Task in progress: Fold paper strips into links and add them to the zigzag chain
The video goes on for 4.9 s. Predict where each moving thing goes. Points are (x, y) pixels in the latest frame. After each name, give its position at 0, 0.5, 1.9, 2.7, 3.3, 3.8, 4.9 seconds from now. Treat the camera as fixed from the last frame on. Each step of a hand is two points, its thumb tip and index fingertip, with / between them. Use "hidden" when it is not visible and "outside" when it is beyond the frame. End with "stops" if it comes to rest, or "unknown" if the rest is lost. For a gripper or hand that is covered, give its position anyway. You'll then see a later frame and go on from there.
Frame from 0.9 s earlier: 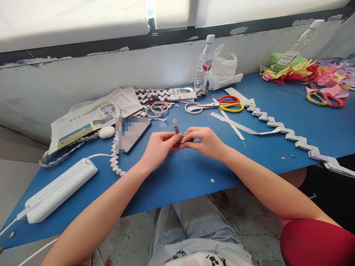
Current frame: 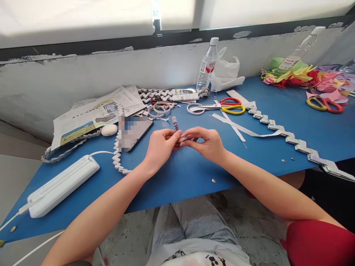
folded printed paper link: (176, 126) (182, 129) (206, 154) (195, 146) (191, 130) (190, 134) (195, 130)
left hand: (186, 131)/(183, 140) (190, 135)/(187, 142) (192, 145)/(191, 144) (192, 140)/(186, 137) (186, 130)/(182, 130) (189, 132)/(182, 134) (189, 133)/(184, 131)
right hand: (182, 144)/(180, 140) (179, 144)/(180, 144) (206, 158)/(199, 153) (197, 153)/(197, 152) (195, 128)/(196, 127) (191, 132)/(190, 134) (191, 134)/(191, 131)

